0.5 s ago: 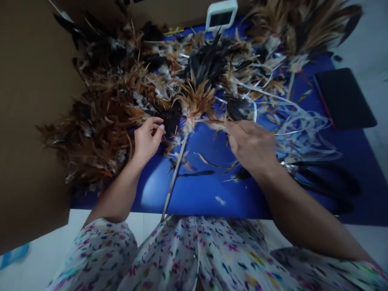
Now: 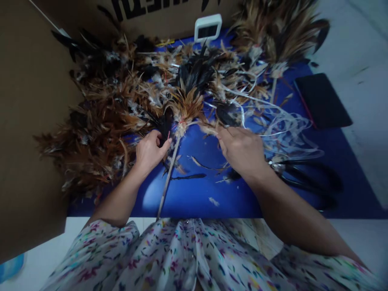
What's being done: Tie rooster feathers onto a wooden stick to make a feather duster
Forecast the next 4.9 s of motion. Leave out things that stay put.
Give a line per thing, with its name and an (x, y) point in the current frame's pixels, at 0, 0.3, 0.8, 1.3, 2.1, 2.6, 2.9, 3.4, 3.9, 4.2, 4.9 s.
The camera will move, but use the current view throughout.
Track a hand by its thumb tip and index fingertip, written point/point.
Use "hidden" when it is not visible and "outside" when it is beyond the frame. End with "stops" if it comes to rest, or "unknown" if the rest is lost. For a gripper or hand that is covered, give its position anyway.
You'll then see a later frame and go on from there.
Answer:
feather duster on wooden stick: (181, 129) (181, 129) (182, 119) (194, 130) (191, 131) (188, 134) (187, 133) (192, 132) (188, 131) (181, 128) (159, 143)
tan feather tuft: (209, 129) (219, 115) (222, 115) (247, 94) (214, 110) (192, 116) (190, 113) (192, 112) (208, 115) (229, 136) (246, 168)
left hand: (169, 139)/(161, 139) (177, 132)/(172, 128) (183, 119)/(178, 119) (186, 122)/(187, 121) (192, 120)/(193, 124) (190, 125)/(190, 132) (184, 127)/(190, 132) (192, 128)/(193, 131) (194, 127)/(196, 129) (181, 122)/(188, 124) (163, 130)/(164, 136)
right hand: (220, 134)/(216, 134) (232, 127)/(225, 122) (229, 121)/(222, 114) (238, 120)/(241, 115) (213, 133)/(214, 132) (186, 130)/(192, 134) (186, 129)/(189, 134) (193, 130)/(195, 135) (200, 125)/(206, 131) (221, 144)/(226, 152) (238, 178)/(242, 181)

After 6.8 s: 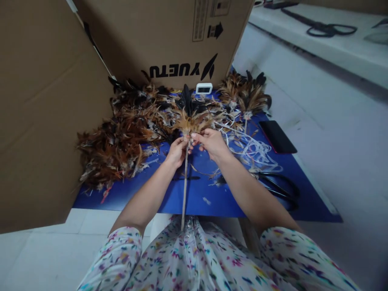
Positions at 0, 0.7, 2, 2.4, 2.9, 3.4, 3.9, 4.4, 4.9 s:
light brown feather tuft: hidden hidden hidden hidden hidden hidden hidden (212, 120) (221, 105)
left hand: (190, 139)/(189, 139) (195, 140)/(195, 142) (195, 142)/(196, 144) (195, 140)/(195, 141) (195, 142)/(193, 139) (194, 146)/(196, 146) (193, 144)/(193, 148) (185, 140)/(187, 142) (186, 140)/(187, 143)
right hand: (187, 133)/(196, 136) (185, 136)/(195, 141) (189, 138)/(192, 142) (189, 139)/(195, 138) (189, 137)/(197, 135) (186, 139)/(197, 136) (189, 136)/(195, 136) (213, 127)/(216, 127) (214, 116)/(220, 120)

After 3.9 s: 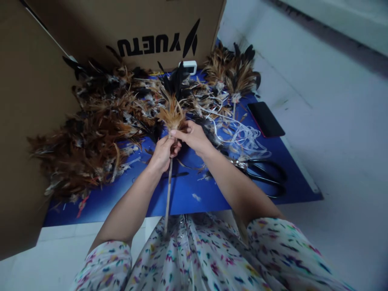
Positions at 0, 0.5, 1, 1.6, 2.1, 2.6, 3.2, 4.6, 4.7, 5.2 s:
feather duster on wooden stick: (173, 133) (165, 133) (166, 135) (173, 136) (176, 136) (177, 135) (176, 137) (184, 139) stops
light brown feather tuft: hidden (197, 106) (205, 88) (187, 121) (183, 123) hidden hidden hidden hidden hidden
left hand: (177, 138)/(178, 142) (168, 134)/(169, 136) (169, 134)/(170, 137) (174, 135)/(177, 139) (180, 137)/(179, 138) (181, 137)/(181, 140) (182, 138)/(181, 144) (185, 144)/(183, 145) (185, 143)/(183, 144) (184, 141)/(186, 146)
right hand: (171, 130)/(179, 127) (199, 114)/(202, 114) (198, 102)/(205, 106) (179, 132)/(186, 134) (177, 136)/(185, 137) (177, 133)/(183, 138) (175, 137)/(183, 141) (180, 135)/(178, 134) (179, 135)/(177, 135) (177, 135)/(180, 141)

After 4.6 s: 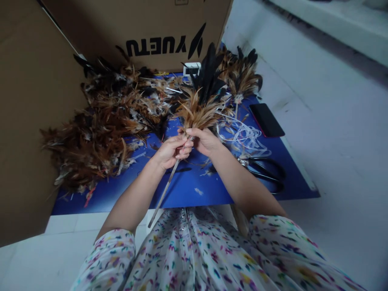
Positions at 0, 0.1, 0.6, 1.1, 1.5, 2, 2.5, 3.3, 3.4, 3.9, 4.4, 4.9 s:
feather duster on wooden stick: (190, 135) (188, 135) (188, 137) (189, 137) (191, 139) (183, 135) (158, 121) (164, 126) (166, 126) (172, 128) stops
small reddish-brown feather tuft: hidden hidden hidden (156, 154) (156, 154) hidden hidden hidden (194, 134) (177, 121) (177, 120) hidden
left hand: (190, 139)/(188, 140) (190, 139)/(188, 140) (189, 136)/(191, 141) (191, 140)/(191, 143) (194, 143)/(193, 148) (187, 135)/(185, 140) (161, 119)/(164, 122) (166, 124)/(170, 126) (168, 125)/(172, 127) (175, 126)/(177, 136) stops
right hand: (186, 131)/(183, 130) (185, 130)/(183, 131) (183, 131)/(185, 137) (182, 134)/(186, 141) (185, 137)/(189, 145) (187, 124)/(185, 136) (166, 148)/(163, 147) unknown

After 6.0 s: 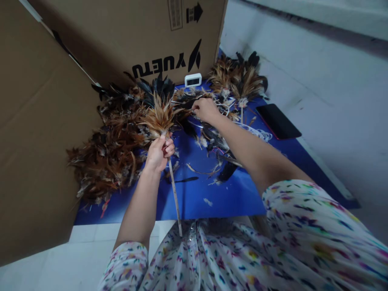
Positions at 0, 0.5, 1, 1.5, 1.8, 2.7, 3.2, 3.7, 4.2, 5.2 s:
feather duster on wooden stick: (165, 136) (168, 136) (169, 138) (170, 138) (171, 139) (175, 139) (178, 140) (180, 141) (180, 143) (189, 142)
dark brown feather tuft: hidden (189, 102) (203, 106) (212, 109) (212, 137) (217, 144) (195, 131) (188, 132) (187, 132) hidden
left hand: (167, 133)/(171, 135) (171, 134)/(173, 138) (172, 135)/(174, 138) (171, 137)/(176, 138) (172, 138)/(177, 139) (176, 139)/(179, 140) (180, 140)/(183, 142) (181, 137)/(184, 145) (182, 137)/(184, 146) (191, 144)/(189, 149)
right hand: (197, 110)/(192, 111) (194, 112)/(190, 111) (200, 97)/(201, 98) (203, 104)/(207, 97) (206, 130)/(207, 120) (225, 140)/(222, 141) (193, 143)/(198, 146) (183, 145)/(188, 148) (182, 145)/(187, 146) (181, 139)/(182, 141)

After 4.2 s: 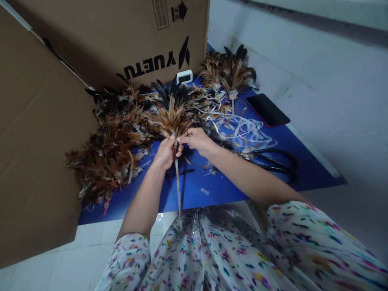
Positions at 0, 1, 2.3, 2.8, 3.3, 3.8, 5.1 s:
golden-brown feather tuft: hidden hidden hidden hidden (195, 130) (196, 131) (187, 115)
left hand: (176, 132)/(178, 140) (185, 137)/(183, 142) (184, 142)/(184, 145) (186, 139)/(180, 146) (174, 133)/(174, 138) stops
right hand: (176, 139)/(182, 140) (174, 133)/(176, 136) (172, 135)/(175, 136) (169, 134)/(173, 136) (202, 127)/(199, 129) (202, 130)/(200, 133) (185, 130)/(188, 131)

